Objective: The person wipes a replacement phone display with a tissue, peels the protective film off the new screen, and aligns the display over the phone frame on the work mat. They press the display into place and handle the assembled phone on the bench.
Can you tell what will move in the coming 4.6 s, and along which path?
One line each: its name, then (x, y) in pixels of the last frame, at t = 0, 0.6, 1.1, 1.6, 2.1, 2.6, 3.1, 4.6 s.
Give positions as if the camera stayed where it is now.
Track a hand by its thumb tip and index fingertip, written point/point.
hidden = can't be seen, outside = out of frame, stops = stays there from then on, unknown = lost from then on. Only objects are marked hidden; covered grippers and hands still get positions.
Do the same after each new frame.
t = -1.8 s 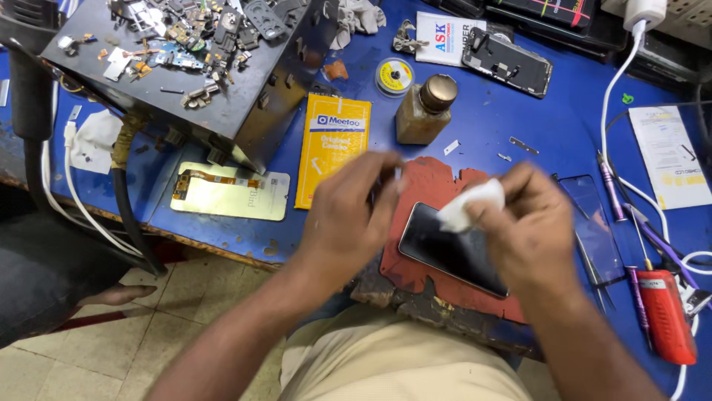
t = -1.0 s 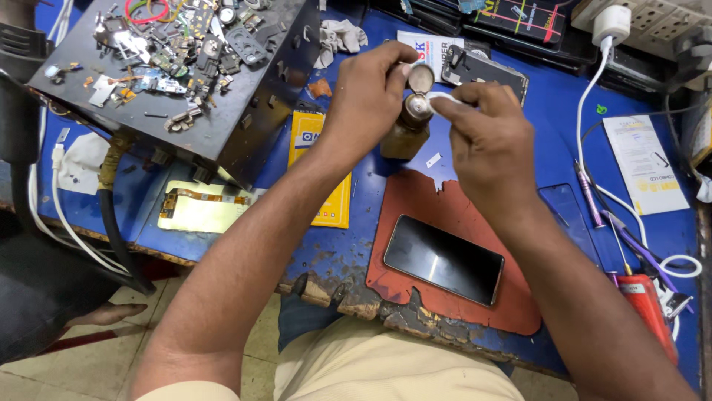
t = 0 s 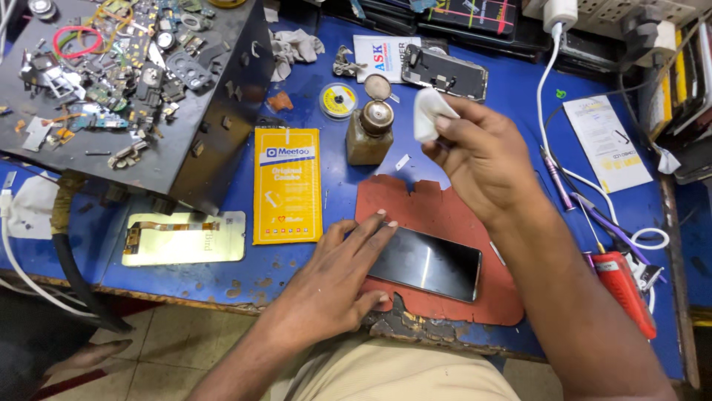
white tissue: (429, 114) (449, 266) (398, 270) (408, 268) (409, 256) (410, 267) (402, 268) (412, 296)
left hand: (382, 301)/(386, 223) (392, 323)/(382, 250) (383, 322)/(375, 250) (385, 318)/(375, 245) (366, 309)/(363, 242) (361, 301)/(359, 241) stops
right hand: (440, 123)/(426, 104) (452, 299)/(446, 268) (381, 339)/(393, 282) (394, 334)/(400, 276) (400, 324)/(403, 271) (401, 325)/(400, 280) (405, 326)/(396, 286) (412, 331)/(405, 316)

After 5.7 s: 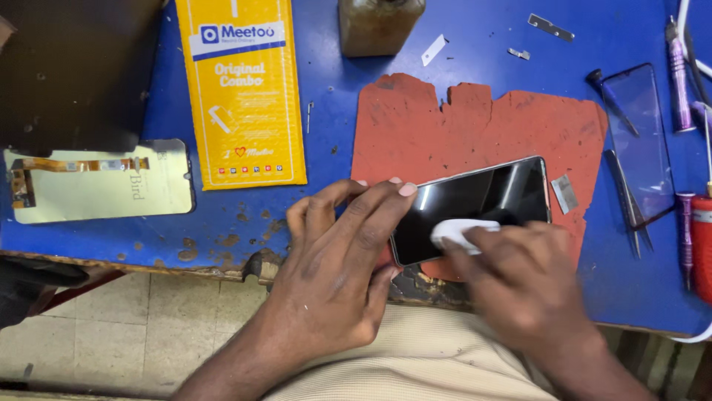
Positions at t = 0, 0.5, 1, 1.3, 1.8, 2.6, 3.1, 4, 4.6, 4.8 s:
white tissue: (461, 233) (416, 245) (435, 250) (477, 228) (419, 229) (408, 222) (531, 170) (549, 228) (547, 202) (524, 174)
left hand: (386, 275)/(403, 189) (393, 277)/(402, 187) (407, 287)/(399, 203) (408, 289)/(400, 206) (411, 291)/(399, 203) (414, 295)/(390, 204) (407, 295)/(387, 208) (402, 297)/(387, 210) (411, 294)/(392, 203) (411, 293)/(393, 202)
right hand: (452, 267)/(439, 237) (412, 304)/(414, 264) (423, 315)/(429, 267) (439, 297)/(458, 245) (400, 306)/(416, 236) (392, 310)/(405, 240) (483, 243)/(509, 181) (538, 248)/(541, 229) (554, 233)/(544, 203) (513, 224)/(508, 176)

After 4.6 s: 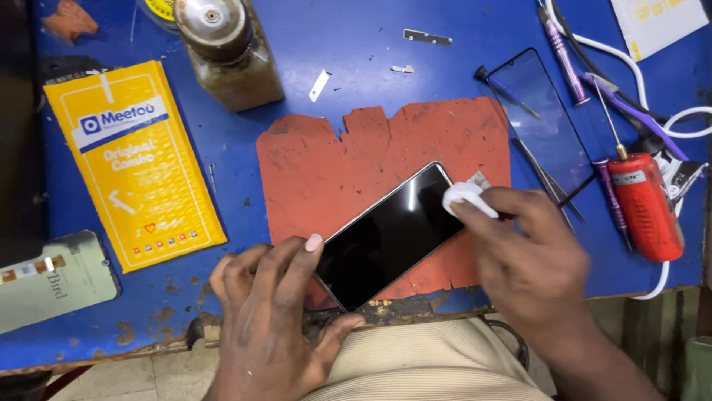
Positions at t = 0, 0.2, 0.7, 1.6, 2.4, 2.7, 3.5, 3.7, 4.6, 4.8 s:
white tissue: (467, 199) (441, 176) (366, 232) (478, 215) (375, 329) (403, 256) (402, 291) (428, 276) (421, 225) (366, 246)
left hand: (360, 317)/(310, 240) (360, 317)/(312, 237) (360, 319)/(314, 240) (359, 319)/(313, 239) (300, 309)/(268, 255) (378, 339)/(350, 280) (383, 304)/(390, 291) (370, 301)/(376, 288) (354, 316)/(313, 249) (354, 317)/(311, 251)
right hand: (483, 226)/(461, 202) (445, 226)/(425, 182) (358, 297)/(351, 245) (475, 248)/(465, 223) (405, 330)/(391, 318) (426, 319)/(412, 292) (426, 294)/(409, 257) (456, 276)/(447, 265) (398, 297)/(400, 213) (352, 334)/(346, 242)

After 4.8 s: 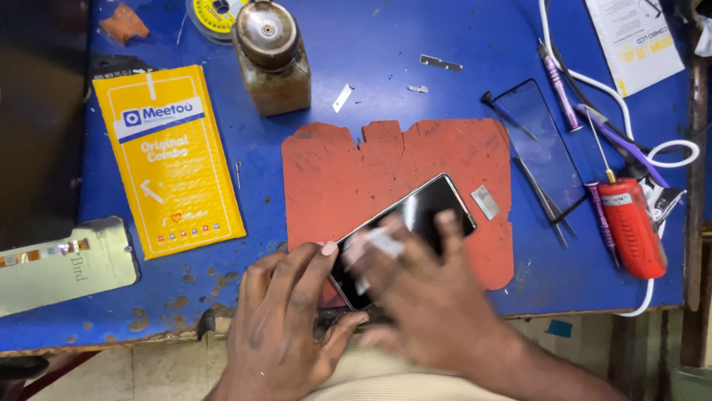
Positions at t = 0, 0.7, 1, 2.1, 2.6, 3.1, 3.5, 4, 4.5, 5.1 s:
white tissue: (376, 247) (450, 197) (425, 215) (356, 230) (327, 240) (350, 261) (356, 293) (432, 251) (382, 282) (374, 260)
left hand: (361, 316)/(327, 247) (360, 320)/(323, 245) (366, 317)/(323, 242) (363, 316)/(318, 235) (359, 317)/(316, 237) (362, 320)/(319, 237) (359, 317)/(324, 239) (373, 318)/(332, 241) (378, 325)/(344, 259) (376, 331)/(340, 260)
right hand: (359, 332)/(358, 242) (405, 282)/(416, 196) (406, 286)/(419, 209) (376, 263)/(346, 239) (375, 283)/(336, 255) (382, 307)/(349, 273) (382, 329)/(358, 302) (471, 277)/(442, 257) (412, 310)/(388, 288) (394, 291)/(378, 263)

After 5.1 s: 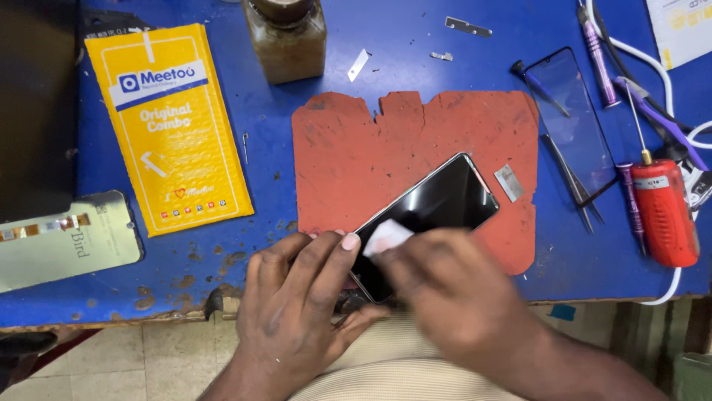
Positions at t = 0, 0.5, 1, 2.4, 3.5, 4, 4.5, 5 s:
white tissue: (386, 238) (396, 217) (461, 161) (418, 254) (467, 174) (460, 168) (367, 226) (364, 246)
left hand: (386, 310)/(350, 237) (384, 309)/(344, 236) (385, 308)/(340, 238) (386, 303)/(353, 234) (310, 277)/(309, 244) (275, 286)/(293, 272) (286, 279)/(296, 264) (291, 278)/(297, 262)
right hand: (406, 270)/(390, 240) (423, 271)/(393, 222) (480, 211)/(452, 165) (431, 289)/(417, 258) (478, 198)/(460, 171) (478, 191)/(456, 165) (400, 259)/(359, 229) (388, 285)/(358, 259)

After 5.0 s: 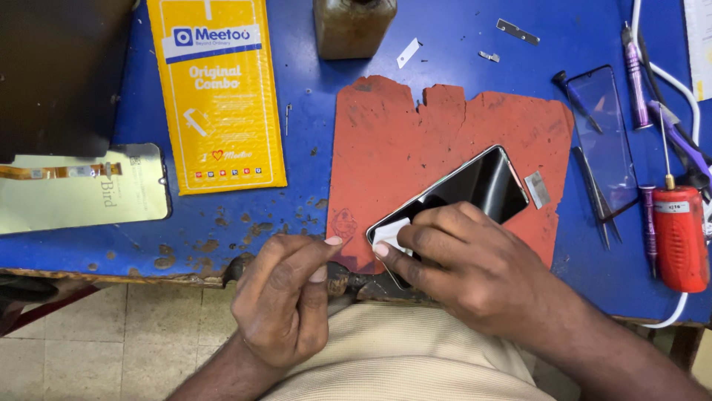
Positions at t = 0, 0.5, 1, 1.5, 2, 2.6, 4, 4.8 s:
white tissue: (389, 235) (405, 266) (458, 244) (540, 251) (471, 245) (460, 260) (510, 159) (399, 208)
black-screen smartphone: (447, 214) (447, 214) (447, 214) (447, 214) (447, 214) (447, 214) (459, 207) (458, 204)
left hand: (314, 257)/(326, 241) (317, 257)/(326, 238) (323, 259)/(330, 241) (328, 251)/(343, 237) (449, 258)/(442, 236) (440, 265)/(436, 249) (401, 274)/(382, 201) (350, 260)/(340, 220)
right hand: (408, 277)/(384, 247) (417, 304)/(396, 272) (474, 280)/(465, 259) (559, 265)/(548, 239) (503, 252)/(476, 208) (497, 282)/(478, 248) (506, 161)/(514, 146) (403, 222)/(402, 200)

